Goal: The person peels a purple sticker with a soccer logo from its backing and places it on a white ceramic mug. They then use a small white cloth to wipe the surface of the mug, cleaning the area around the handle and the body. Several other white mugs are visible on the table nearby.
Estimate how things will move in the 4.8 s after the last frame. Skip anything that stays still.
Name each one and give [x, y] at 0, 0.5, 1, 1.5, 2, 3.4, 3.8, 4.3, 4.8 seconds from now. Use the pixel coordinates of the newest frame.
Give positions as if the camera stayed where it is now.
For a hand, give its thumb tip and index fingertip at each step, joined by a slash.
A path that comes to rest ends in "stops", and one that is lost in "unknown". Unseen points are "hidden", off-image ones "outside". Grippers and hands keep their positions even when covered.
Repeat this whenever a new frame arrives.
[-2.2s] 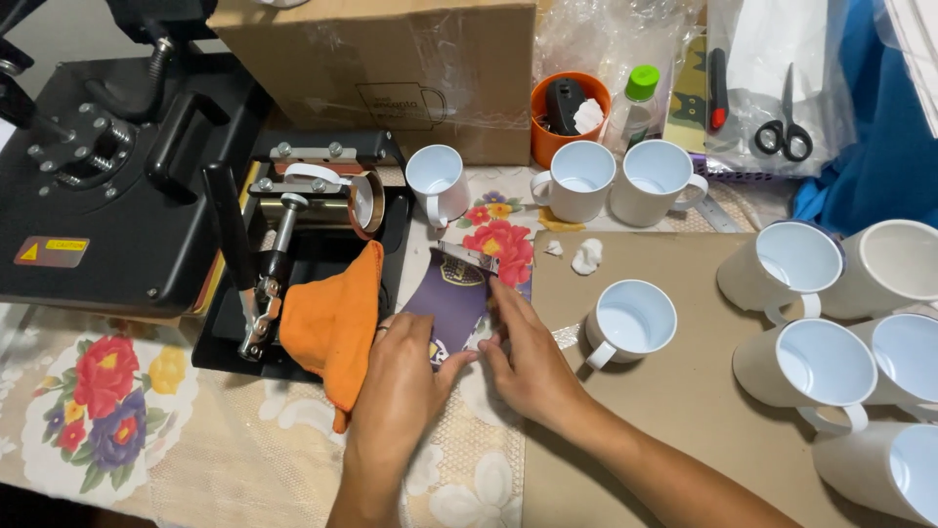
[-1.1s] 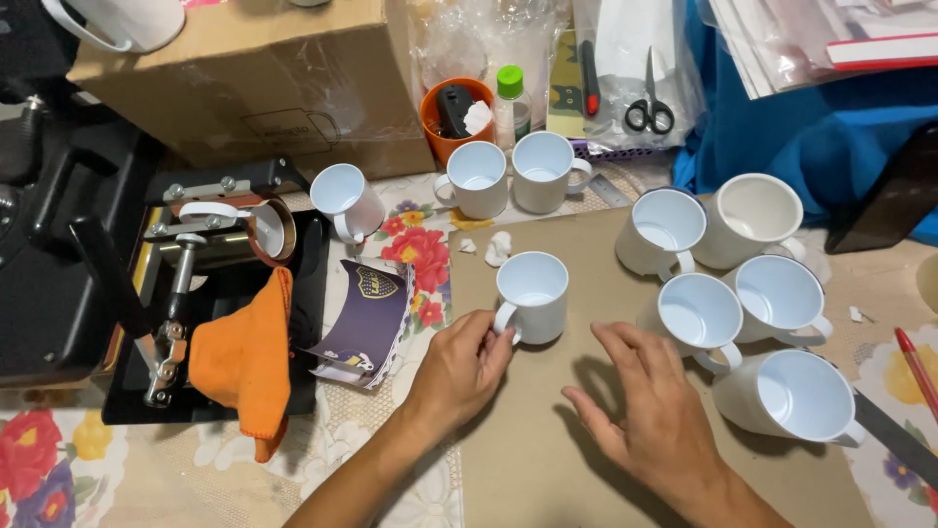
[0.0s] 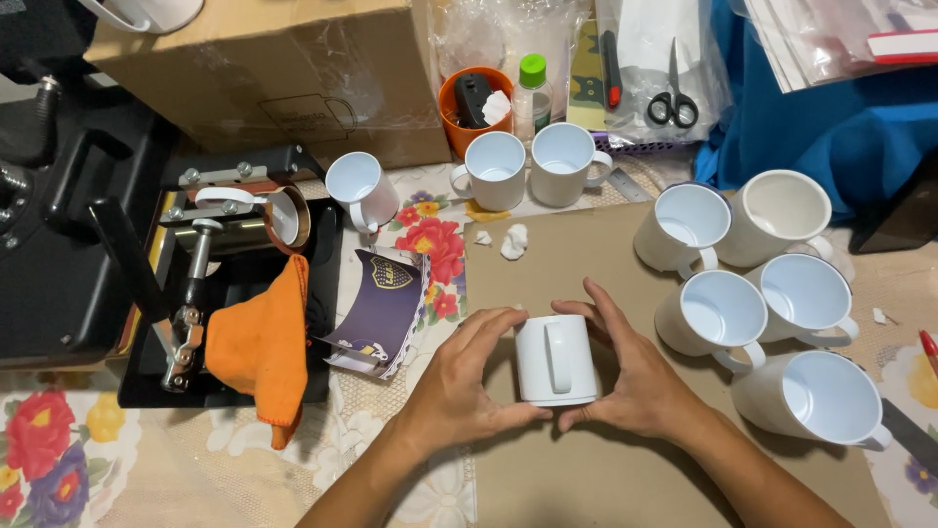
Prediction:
white ceramic mug: [555, 359] [553, 359] [549, 359] [537, 362] stops
small white wiping cloth: [514, 242] [514, 242] [514, 242] [512, 243] [562, 314] [548, 359] [548, 359] [553, 374] [568, 399]
right hand: [563, 433]/[586, 281] [559, 431]/[582, 285] [607, 430]/[592, 274] [508, 258]/[513, 220] [574, 315]/[573, 309] [569, 385]/[544, 367] [561, 364]/[551, 349] [572, 394]/[556, 378] [585, 399]/[567, 392]

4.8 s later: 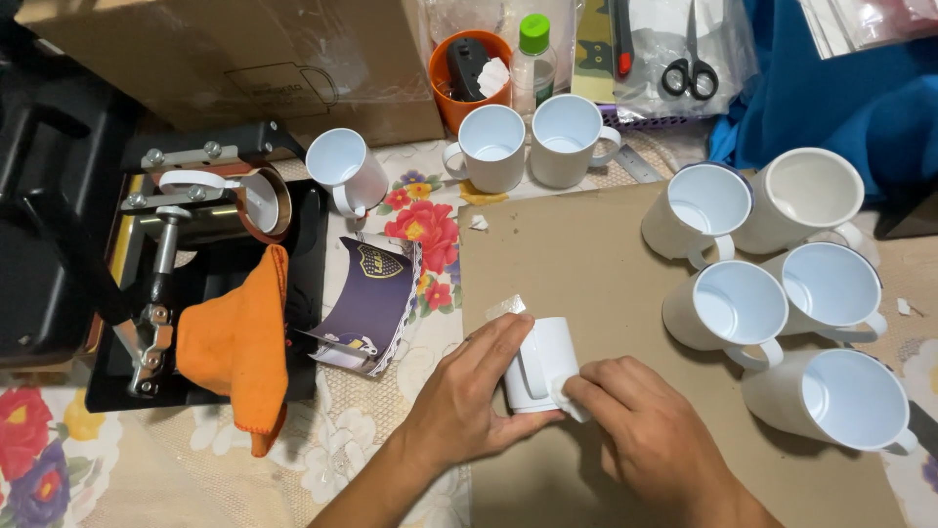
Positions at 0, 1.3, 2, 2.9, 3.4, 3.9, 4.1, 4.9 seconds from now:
small white wiping cloth: [572, 399] [573, 382] [564, 372] [555, 352] [566, 359] [576, 391] [561, 347] [557, 343]
right hand: [590, 399]/[570, 391] [604, 389]/[571, 375] [588, 382]/[566, 371] [586, 374]/[554, 349] [593, 372]/[568, 357] [601, 394]/[576, 384] [592, 359]/[564, 341] [585, 355]/[560, 337]

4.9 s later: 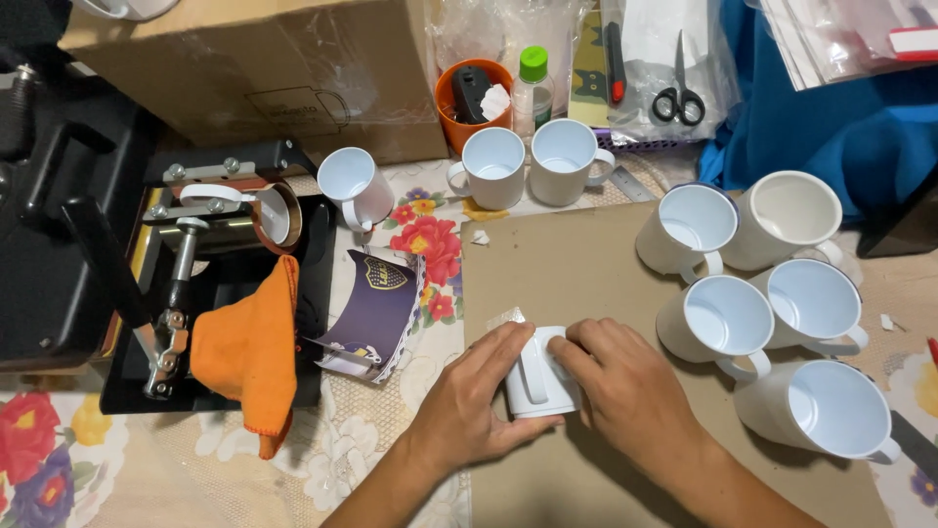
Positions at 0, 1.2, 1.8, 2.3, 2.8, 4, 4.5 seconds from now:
small white wiping cloth: [553, 351] [571, 397] [565, 393] [558, 370] [567, 359] [559, 360] [561, 371]
right hand: [580, 364]/[556, 347] [584, 398]/[569, 387] [578, 398]/[565, 387] [590, 392]/[565, 366] [588, 362]/[574, 347] [565, 368]/[568, 364] [561, 382]/[566, 375]

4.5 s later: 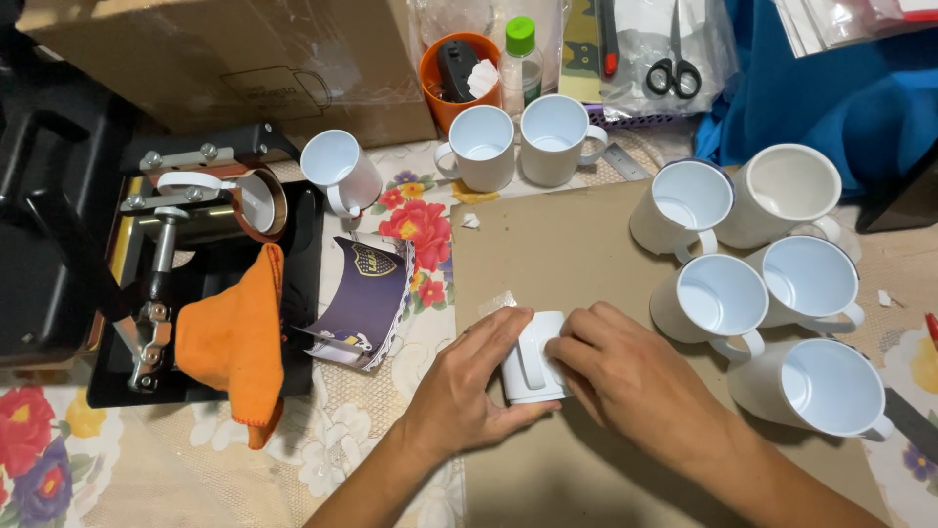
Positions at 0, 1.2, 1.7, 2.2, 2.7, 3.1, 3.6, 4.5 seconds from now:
small white wiping cloth: [553, 356] [546, 332] [549, 336] [552, 339] [545, 344] [551, 349] [547, 336] [551, 354]
right hand: [553, 367]/[557, 361] [551, 345]/[547, 330] [553, 346]/[549, 336] [556, 349]/[557, 342] [551, 354]/[553, 349] [560, 357]/[558, 349] [557, 346]/[551, 336] [556, 361]/[551, 349]

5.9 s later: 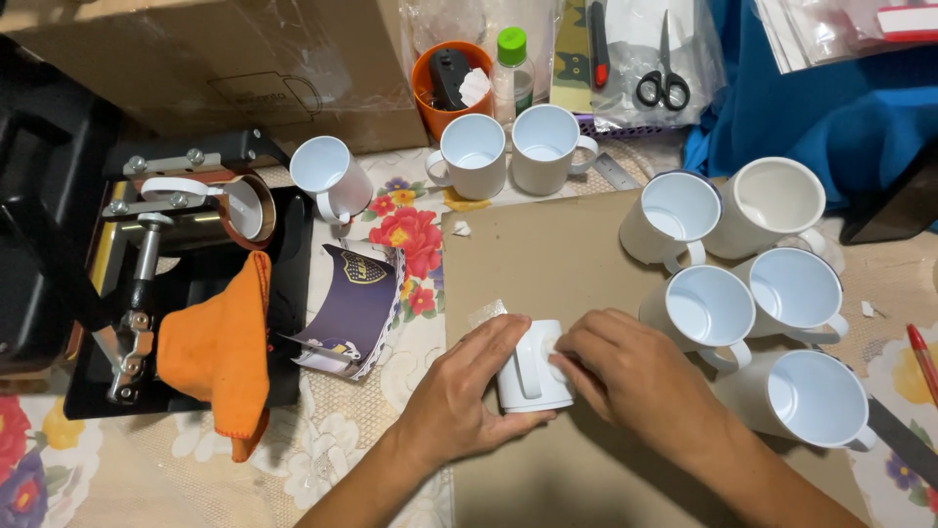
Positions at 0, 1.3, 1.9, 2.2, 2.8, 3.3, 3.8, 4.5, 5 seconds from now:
small white wiping cloth: [558, 362] hidden [593, 323] [586, 329] [548, 334] [540, 337] [544, 359] [542, 358] [542, 376]
left hand: [553, 416]/[526, 324] [554, 417]/[527, 320] [548, 413]/[513, 321] [549, 412]/[513, 318] [547, 415]/[516, 321] [538, 427]/[518, 302] [538, 367]/[536, 351] [531, 373]/[531, 368] [524, 407]/[543, 415]
right hand: [554, 360]/[569, 357] [556, 367]/[567, 379] [595, 323]/[595, 318] [603, 327]/[613, 310] [555, 426]/[554, 338] [540, 420]/[547, 339] [541, 411]/[558, 329] [534, 406]/[548, 310] [543, 398]/[547, 319]

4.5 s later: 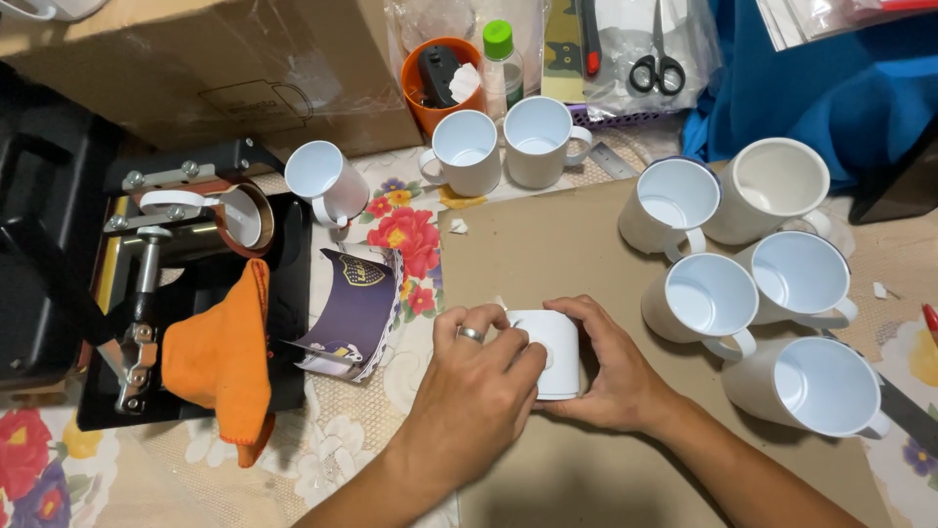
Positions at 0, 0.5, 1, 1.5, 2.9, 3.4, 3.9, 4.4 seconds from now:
small white wiping cloth: [538, 356] [538, 374] [539, 392] [543, 385] [539, 385] [536, 374] [541, 390] [530, 398]
left hand: [528, 372]/[527, 367] [521, 407]/[540, 414] [508, 397]/[523, 421] [519, 399]/[540, 391] [509, 394]/[535, 384] [486, 392]/[531, 374] [503, 399]/[537, 384] [507, 402]/[530, 397]
right hand: [534, 404]/[545, 307] [544, 395]/[545, 316] [534, 406]/[546, 331] [531, 405]/[545, 333] [535, 404]/[544, 332] [534, 404]/[544, 327] [530, 405]/[538, 333] [528, 406]/[538, 335]

